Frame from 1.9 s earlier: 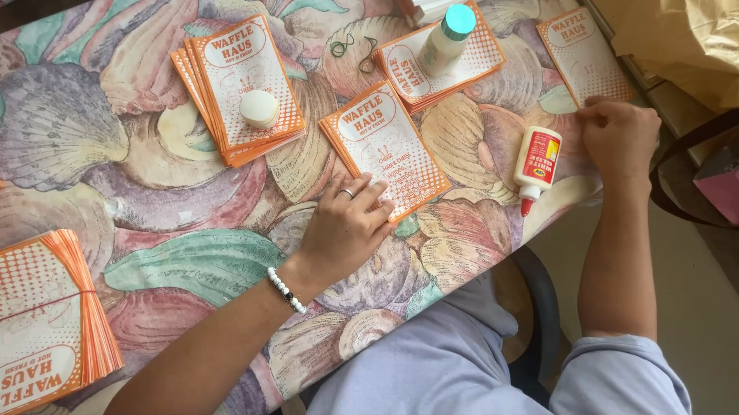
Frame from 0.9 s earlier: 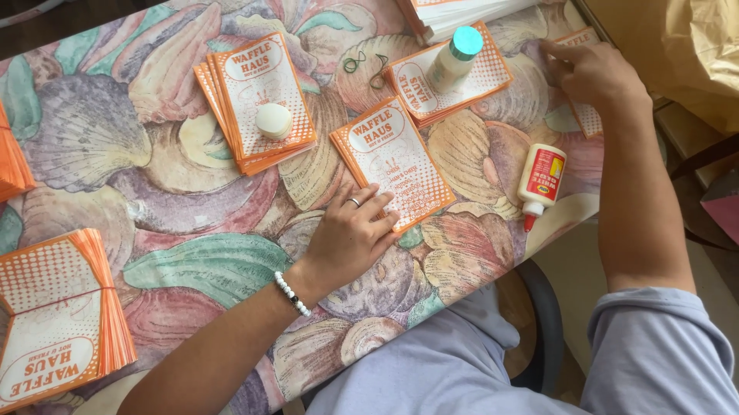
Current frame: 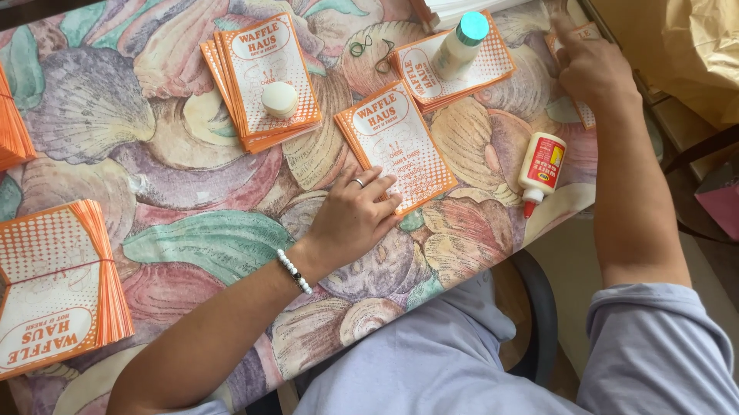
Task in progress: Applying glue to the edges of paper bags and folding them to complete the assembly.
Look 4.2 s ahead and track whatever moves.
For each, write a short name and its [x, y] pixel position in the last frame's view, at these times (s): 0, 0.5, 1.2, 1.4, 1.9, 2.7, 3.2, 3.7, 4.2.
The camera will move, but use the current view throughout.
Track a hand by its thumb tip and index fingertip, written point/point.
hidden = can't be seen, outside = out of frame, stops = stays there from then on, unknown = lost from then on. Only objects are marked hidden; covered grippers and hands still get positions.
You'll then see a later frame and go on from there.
white glue bottle with red nozzle: [542, 167] [542, 167] [542, 167] [542, 167] [542, 167] [542, 167] [561, 200] [489, 244] [472, 254]
orange and white Waffle Haus paper bag: [584, 74] [584, 74] [584, 74] [583, 68] [555, 65] [441, 177] stops
left hand: [400, 218]/[400, 200] [403, 208]/[401, 202] [424, 234]/[410, 217] [417, 225]/[405, 215] [405, 192]/[400, 161] [409, 236]/[404, 223] [412, 232]/[405, 225] [414, 228]/[405, 224] [410, 226]/[408, 219]
right hand: [571, 62]/[556, 16] [587, 77]/[589, 62] [553, 83]/[589, 79] [572, 91]/[575, 93] [592, 108]/[585, 117] [528, 161]/[589, 135] [542, 203]/[553, 177] [474, 245]/[486, 232] [448, 262]/[469, 236]

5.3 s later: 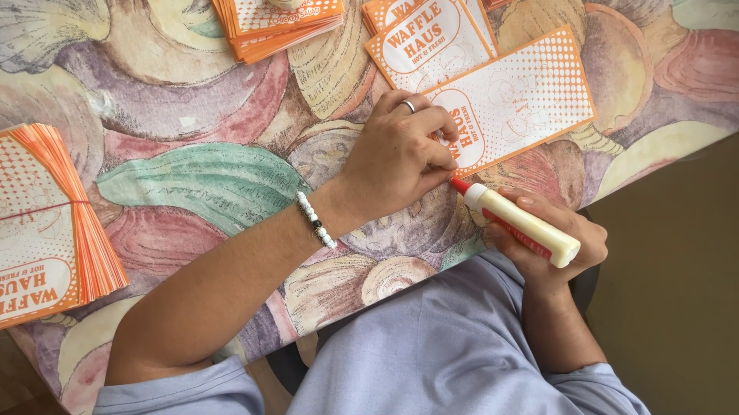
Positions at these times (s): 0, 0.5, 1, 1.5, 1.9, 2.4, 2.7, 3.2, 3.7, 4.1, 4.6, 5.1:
white glue bottle with red nozzle: [520, 224] [554, 220] [651, 201] [657, 197] [696, 124] [716, 119] stops
orange and white Waffle Haus paper bag: [508, 103] [506, 105] [506, 105] [518, 102] [517, 106] [559, 112] outside stops
orange and white Waffle Haus paper bag: [433, 52] [433, 52] [433, 52] [433, 52] [433, 52] [433, 52] [433, 52] [433, 52] [476, 83] [489, 196] [578, 274] [532, 145]
left hand: [459, 169]/[448, 173] [458, 170]/[447, 173] [455, 174]/[445, 170] [451, 169]/[451, 169] [469, 189]/[451, 165] [483, 157]/[482, 154] [475, 157]/[462, 94] [446, 148]/[426, 72] [445, 148]/[419, 67] [469, 131]/[469, 134] [432, 119]/[456, 114] [435, 165]/[418, 158]
right hand: [489, 222]/[520, 201] [522, 219]/[549, 194] [645, 196]/[688, 187] [655, 192]/[707, 186] [687, 104]/[711, 119] [544, 146]/[548, 136] outside outside [529, 92]/[536, 83] [503, 167]/[546, 184] [607, 152]/[615, 144] [686, 78]/outside

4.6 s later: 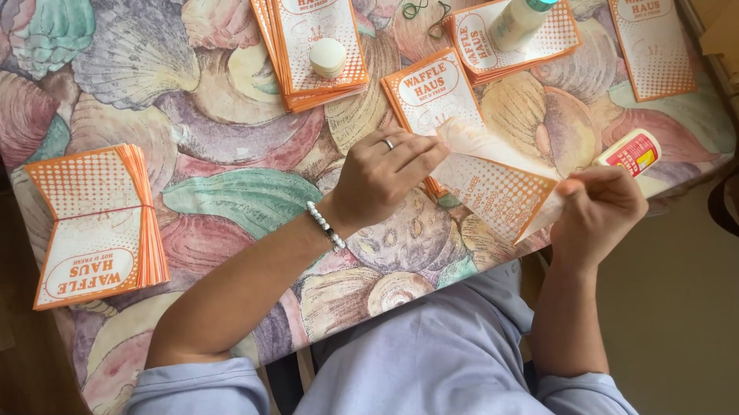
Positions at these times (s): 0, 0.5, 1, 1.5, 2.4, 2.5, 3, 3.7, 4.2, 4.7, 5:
white glue bottle with red nozzle: [628, 157] [628, 157] [649, 168] [527, 224] [545, 216] [522, 228] [521, 225] [565, 203] [601, 192] [672, 194] [671, 203]
orange and white Waffle Haus paper bag: [499, 184] [490, 154] [485, 154] [478, 151] [476, 148] [475, 148] [473, 145] [480, 143] [487, 146] [511, 153] [509, 155]
left hand: [430, 151]/[447, 148] [433, 192]/[419, 186] [451, 229]/[504, 182] [457, 243]/[505, 199] [457, 243]/[507, 199] [459, 245]/[506, 199] [457, 243]/[505, 198] [457, 244]/[510, 199] [457, 245]/[508, 198] [487, 218]/[494, 170] [470, 214]/[505, 192]
right hand: [563, 184]/[573, 182] [626, 140]/[685, 136] [646, 167]/[645, 162] [510, 231]/[526, 221] [552, 221]/[610, 224] [521, 246]/[585, 249] [518, 236]/[560, 233] [572, 212]/[626, 221] [617, 195]/[617, 193] [685, 200]/[667, 186] [671, 207]/[676, 195]

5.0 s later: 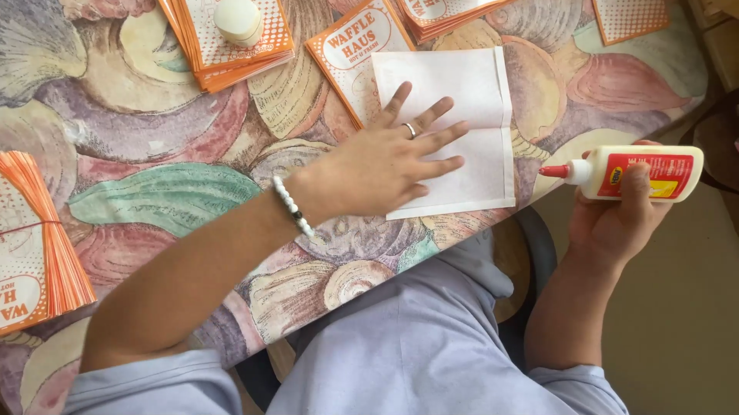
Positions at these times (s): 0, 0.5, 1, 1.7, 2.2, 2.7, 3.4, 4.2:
white glue bottle with red nozzle: [632, 173] [497, 222] [499, 212] [530, 200] [561, 189] [588, 180] [622, 141] [618, 108]
orange and white Waffle Haus paper bag: [445, 130] [446, 118] [441, 118] [443, 118] [443, 118] [441, 118] [443, 118] [477, 153]
left hand: [427, 191]/[463, 162] [437, 210]/[466, 170] [424, 214]/[460, 174] [424, 213]/[461, 171] [423, 216]/[459, 173] [424, 215]/[458, 173] [423, 216]/[456, 175] [427, 199]/[435, 195]
right hand: [638, 165]/[644, 149] [481, 209]/[509, 203] [493, 203]/[523, 199] [526, 190]/[571, 194] [560, 178]/[607, 186] [590, 168]/[649, 181] [628, 127]/[635, 134] [507, 134]/[525, 46]

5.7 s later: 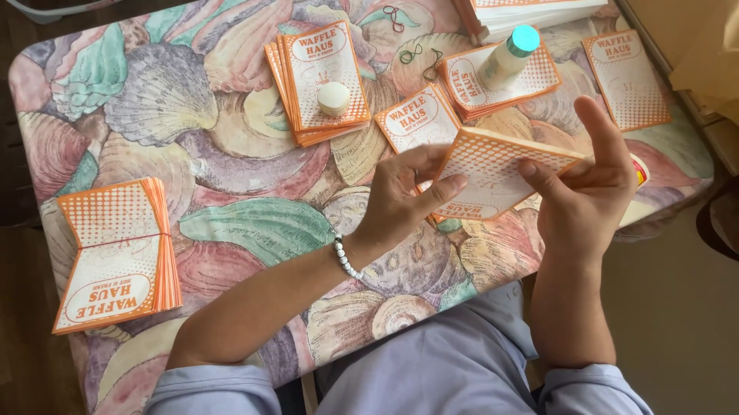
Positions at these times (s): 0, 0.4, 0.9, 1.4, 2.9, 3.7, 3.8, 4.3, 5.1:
orange and white Waffle Haus paper bag: [497, 173] [488, 193] [477, 198] [478, 183] [518, 184] [478, 159] [475, 161] [501, 181] [507, 178]
left hand: [463, 181]/[467, 153] [464, 170]/[467, 159] [474, 184]/[474, 170] [436, 142]/[439, 133] [445, 150]/[443, 145] [460, 167]/[461, 153] [458, 166]/[456, 154] [482, 183]/[491, 167] [429, 149]/[428, 105]
right hand: [522, 163]/[588, 107] [518, 169]/[592, 116] [475, 186]/[489, 173] [470, 208]/[488, 170] [577, 181]/[651, 135] [457, 158]/[464, 156] [469, 165]/[479, 162] [473, 188]/[486, 181] [592, 191]/[596, 190]

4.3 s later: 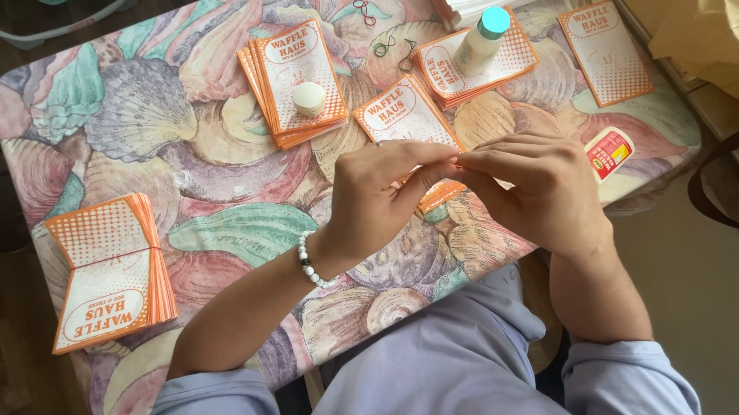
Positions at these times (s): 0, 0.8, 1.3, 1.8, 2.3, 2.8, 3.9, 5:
white glue bottle with red nozzle: [606, 156] [606, 156] [606, 156] [606, 156] [606, 156] [606, 156] [606, 156] [639, 190]
orange and white Waffle Haus paper bag: [460, 164] [462, 161] [398, 147] [510, 97] [582, 54] [605, 57] stops
orange and white Waffle Haus paper bag: [409, 129] [409, 129] [409, 129] [409, 129] [409, 129] [409, 129] [406, 155] [428, 179]
left hand: [451, 167]/[457, 151] [392, 138]/[383, 94] [387, 139]/[389, 131] [402, 105]/[398, 90] [374, 145]/[382, 160] [390, 176]/[391, 170] [396, 180]/[397, 184] [418, 249]/[451, 223]
right hand: [445, 173]/[458, 166] [565, 166]/[569, 165] [395, 156]/[419, 154] [489, 157]/[500, 133] [600, 56]/[640, 9] [546, 86]/[573, 64] [443, 222]/[444, 161] [621, 193]/[650, 175]

